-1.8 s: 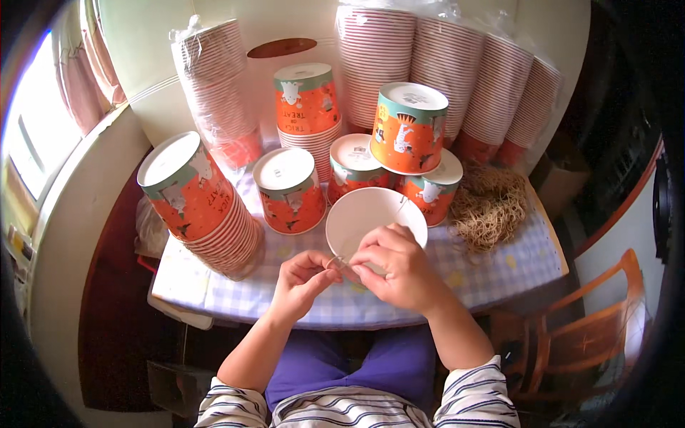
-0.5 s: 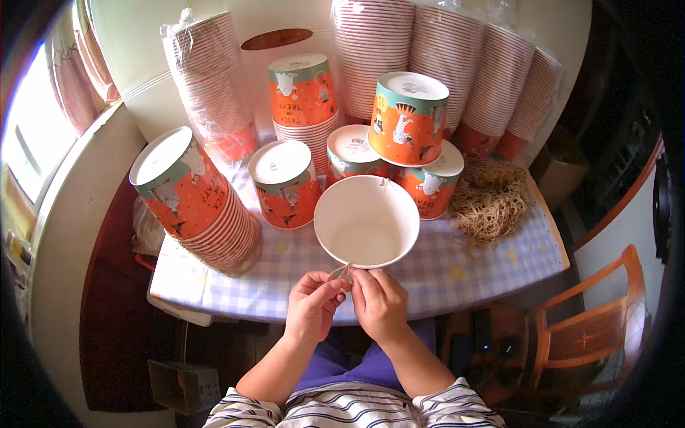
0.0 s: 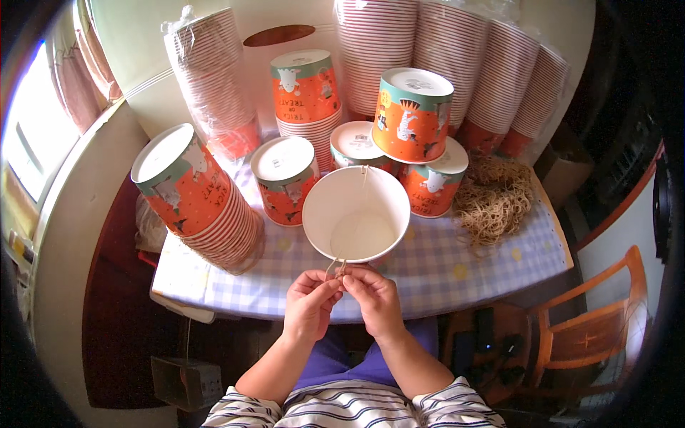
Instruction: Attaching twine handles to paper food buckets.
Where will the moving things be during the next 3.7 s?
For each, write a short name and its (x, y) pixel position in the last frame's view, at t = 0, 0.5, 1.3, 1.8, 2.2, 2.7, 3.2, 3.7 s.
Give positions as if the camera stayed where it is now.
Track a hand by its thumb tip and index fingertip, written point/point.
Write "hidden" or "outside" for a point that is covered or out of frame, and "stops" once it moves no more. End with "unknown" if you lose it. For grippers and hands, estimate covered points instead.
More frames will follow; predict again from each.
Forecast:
orange paper bucket: (356, 217) (364, 219) (370, 220) stops
twine handle: (337, 267) (340, 270) (348, 268) (352, 263) (348, 264) (349, 266) (352, 267) (346, 265)
left hand: (330, 280)/(327, 277) (335, 284)/(329, 279) (343, 286)/(339, 276) (352, 273)/(340, 273) (341, 271)/(339, 270) (343, 282)/(340, 276) (344, 280)/(341, 274) (338, 278)/(336, 277)
right hand: (347, 277)/(340, 272) (351, 273)/(342, 272) (354, 276)/(347, 276) (355, 272)/(347, 277) stops

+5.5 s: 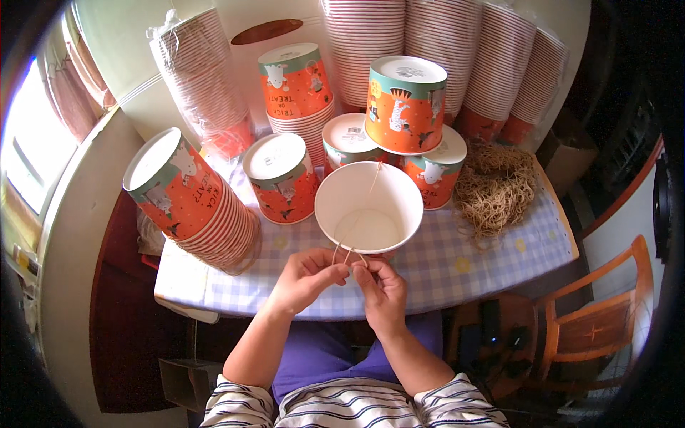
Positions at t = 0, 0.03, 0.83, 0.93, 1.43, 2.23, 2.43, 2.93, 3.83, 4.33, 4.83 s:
orange paper bucket: (368, 211) (369, 211) (368, 211) (368, 211) (368, 211) (368, 212) (369, 212) (368, 210) (367, 211) (344, 208) (347, 202)
twine handle: (346, 256) (346, 256) (345, 256) (344, 256) (344, 256) (346, 261) (346, 261) (346, 261) (346, 263) (333, 264) (344, 256)
left hand: (343, 266)/(348, 264) (345, 267)/(348, 265) (342, 266)/(345, 268) (342, 267)/(344, 268) (338, 265)/(343, 268) (340, 276)/(343, 277) (339, 277)/(339, 278) (339, 279)/(338, 279) (336, 284)/(330, 282) (311, 269)/(311, 271) (343, 268)/(347, 252)
right hand: (356, 267)/(354, 266) (356, 267)/(355, 265) (357, 265)/(355, 264) (358, 265)/(355, 264) (353, 273)/(349, 265) (356, 268)/(353, 266) (357, 267)/(353, 267) (355, 272)/(351, 268) (353, 266)/(350, 267) (361, 250)/(354, 259) (370, 249)/(359, 255)

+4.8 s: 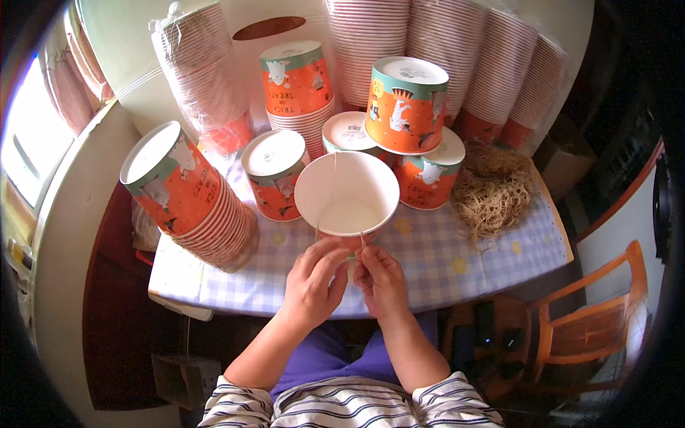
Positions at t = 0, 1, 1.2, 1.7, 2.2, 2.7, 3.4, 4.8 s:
orange paper bucket: (347, 200) (356, 204) (357, 204) (358, 202) (357, 201) (355, 203) (329, 223) (344, 219)
twine handle: (342, 255) (325, 248) (327, 248) (336, 246) (337, 246) (343, 230) (335, 230) (372, 185)
left hand: (341, 266)/(346, 250) (346, 277)/(350, 268) (344, 279)/(349, 273) (347, 283)/(354, 278) (347, 286)/(356, 281) (314, 217)/(295, 199) (299, 239)/(280, 204) (292, 255)/(299, 237)
right hand: (368, 247)/(357, 253) (355, 261)/(353, 257) (354, 261)/(352, 257) (361, 243)/(363, 259) (363, 240)/(365, 257) (411, 223)/(403, 222) (393, 226)/(386, 223) (392, 236)/(383, 235)

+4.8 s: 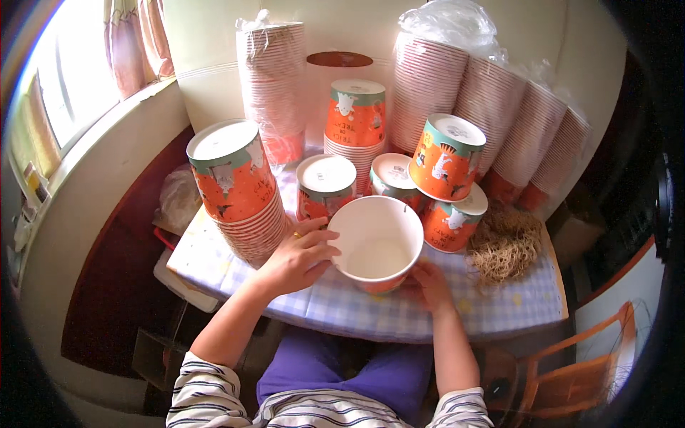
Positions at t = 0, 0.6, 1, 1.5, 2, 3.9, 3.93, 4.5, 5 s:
orange paper bucket: (376, 244) (366, 232) (364, 233) (365, 232) (369, 234) (349, 259) stops
twine handle: (406, 219) (371, 273) (367, 277) (368, 277) (369, 280) (376, 298) (376, 297) (376, 293) (375, 291)
left hand: (327, 263)/(338, 249) (362, 275)/(369, 265) (365, 278)/(365, 269) (364, 279)/(370, 267) (362, 282)/(376, 270) (367, 309)/(378, 296) (366, 309)/(377, 295) (366, 306)/(377, 290) (374, 294)/(372, 289)
right hand: (411, 268)/(403, 267) (368, 284)/(377, 278) (363, 283)/(367, 281) (365, 284)/(363, 284) (360, 285)/(358, 285) (372, 302)/(379, 298) (372, 301)/(379, 297) (374, 298)/(370, 300) (367, 297)/(366, 295)

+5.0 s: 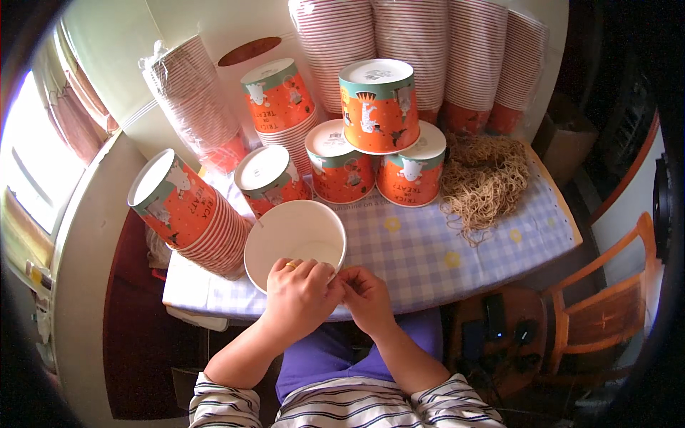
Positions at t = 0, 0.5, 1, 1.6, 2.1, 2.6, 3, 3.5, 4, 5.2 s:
orange paper bucket: (294, 246) (295, 247) (297, 246) (314, 232) (304, 218) (219, 172) (138, 168) (163, 196) (164, 198) (169, 198)
twine handle: (339, 274) (340, 273) (340, 273) (379, 272) (352, 246) hidden hidden hidden hidden hidden
left hand: (332, 280)/(329, 275) (338, 280)/(337, 260) (316, 296)/(318, 262) (307, 297)/(313, 291) (302, 297)/(296, 289) (236, 281)/(219, 271) (211, 270)/(179, 261) (224, 254)/(181, 244) (226, 254)/(184, 244) (239, 274)/(212, 261)
right hand: (335, 281)/(335, 279) (335, 280)/(334, 280) (340, 276)/(339, 273) (354, 278)/(373, 259) (363, 256)/(379, 240) (311, 191)/(298, 170) (168, 128)/(163, 128) (172, 154)/(174, 157) (175, 161)/(174, 165) (302, 211)/(292, 193)

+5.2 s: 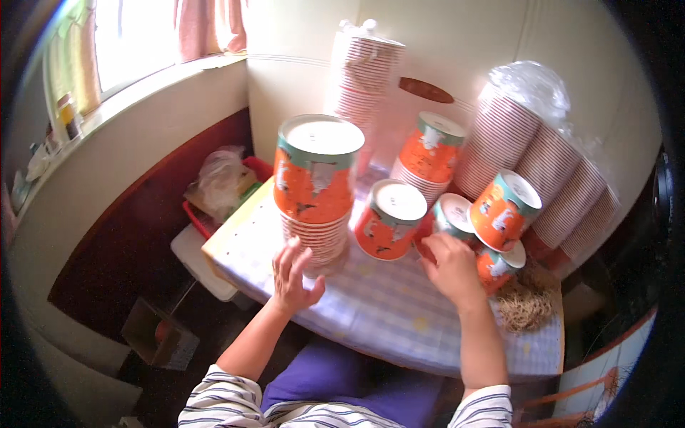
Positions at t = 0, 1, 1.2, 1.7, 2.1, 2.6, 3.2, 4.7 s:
orange paper bucket: (504, 211) (517, 208) (499, 280) (441, 276) (443, 282) stops
left hand: (321, 275)/(312, 252) (399, 292)/(399, 285) (400, 289)/(399, 283) (397, 278)/(397, 263) (401, 282)/(401, 266) (402, 283)/(401, 268) (398, 284)/(397, 272) (395, 285)/(396, 277)
right hand: (424, 259)/(426, 241) (541, 233)/(547, 225) (525, 274)/(521, 259) (461, 289)/(451, 287) (457, 302)/(456, 298) (490, 300)/(493, 294) (508, 297)/(508, 297) (490, 309)/(490, 306)

